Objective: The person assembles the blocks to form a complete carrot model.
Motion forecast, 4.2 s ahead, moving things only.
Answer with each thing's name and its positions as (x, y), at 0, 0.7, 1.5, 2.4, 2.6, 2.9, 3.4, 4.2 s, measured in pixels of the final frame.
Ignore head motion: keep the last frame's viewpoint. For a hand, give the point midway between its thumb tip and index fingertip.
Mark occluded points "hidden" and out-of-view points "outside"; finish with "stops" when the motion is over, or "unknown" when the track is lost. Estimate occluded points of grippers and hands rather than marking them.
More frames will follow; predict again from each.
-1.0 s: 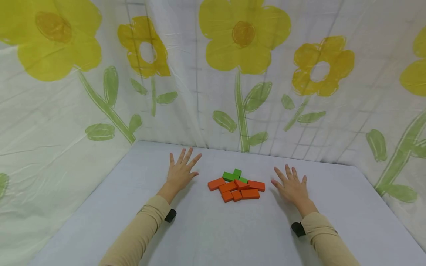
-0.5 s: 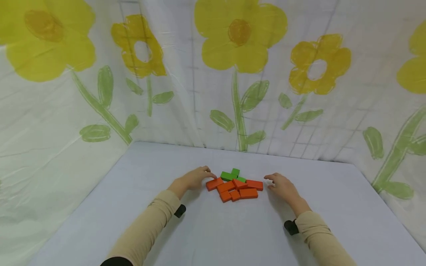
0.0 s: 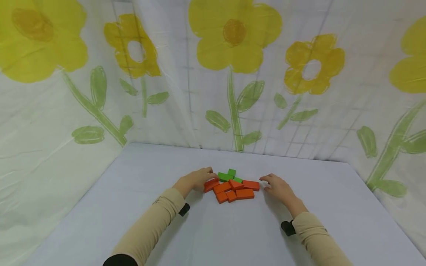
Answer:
orange rectangular block: (211, 185) (208, 195) (216, 215) (218, 215) stops
orange rectangular block: (251, 185) (251, 185) (258, 192) (243, 205) (236, 212) (232, 217) stops
left hand: (208, 185) (206, 197) (214, 216) (215, 215) (217, 216) stops
right hand: (260, 186) (250, 185) (255, 193) (240, 207) (233, 215) (229, 219) (231, 209) (247, 197)

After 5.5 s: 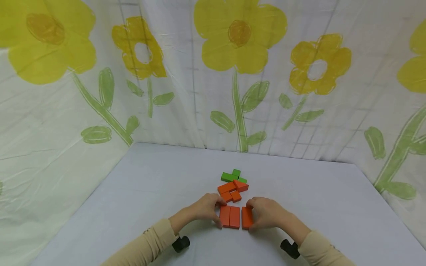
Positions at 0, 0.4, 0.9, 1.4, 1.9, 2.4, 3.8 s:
orange square block: (236, 196) (236, 196) (236, 196) (236, 197) (241, 197) (234, 223) (229, 234)
right hand: (246, 220) (243, 221) (241, 205) (232, 199) (237, 200) (231, 226) (229, 238)

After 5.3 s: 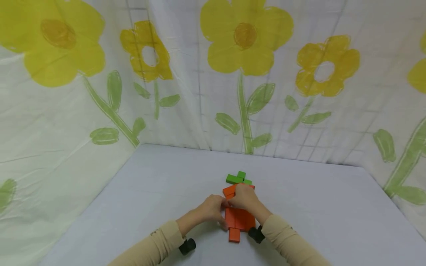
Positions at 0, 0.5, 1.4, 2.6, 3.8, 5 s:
orange square block: (231, 197) (241, 198) (249, 235) (245, 236) stops
orange rectangular block: (230, 191) (230, 191) (230, 191) (230, 191) (232, 190) (241, 199)
right hand: (230, 201) (239, 201) (246, 239) (243, 238) (234, 189) (242, 203)

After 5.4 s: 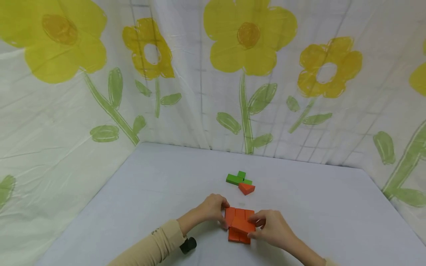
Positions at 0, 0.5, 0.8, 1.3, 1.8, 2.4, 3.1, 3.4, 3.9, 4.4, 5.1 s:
orange rectangular block: (244, 226) (240, 251) (240, 251) (240, 250) stops
orange triangular block: (246, 188) (246, 188) (246, 188) (246, 188) (246, 188) (246, 188) (246, 189) (247, 190) (248, 199) (245, 223) (241, 252)
right hand: (245, 230) (242, 255) (242, 256) (243, 254) (242, 251) (243, 237) (247, 191) (249, 193) (250, 202) (247, 226) (243, 254)

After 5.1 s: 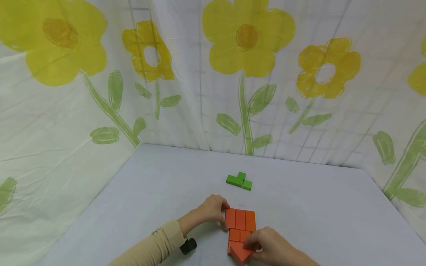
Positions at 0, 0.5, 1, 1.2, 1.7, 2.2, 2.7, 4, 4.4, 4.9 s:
green rectangular block: (234, 180) (234, 180) (234, 180) (234, 180) (234, 180) (234, 180) (232, 183) (241, 202) stops
right hand: (243, 255) (241, 260) (241, 259) (242, 260) (246, 212) (240, 184) (235, 186) (244, 205) stops

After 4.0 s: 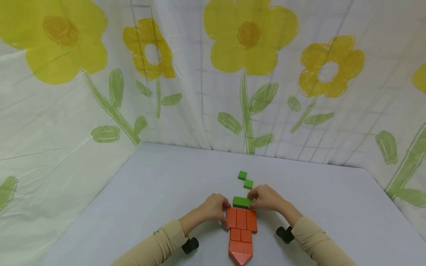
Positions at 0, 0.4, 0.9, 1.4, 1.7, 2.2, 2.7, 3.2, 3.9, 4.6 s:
green square block: (248, 184) (248, 184) (248, 184) (248, 184) (249, 184) (239, 189) (234, 194) stops
green square block: (242, 175) (242, 175) (242, 175) (242, 175) (242, 175) (242, 175) (242, 175) (242, 175) (242, 177) (247, 191)
right hand: (245, 205) (244, 201) (243, 203) (248, 189) (249, 185) (239, 189) (233, 193) (238, 185) (242, 177) (244, 191)

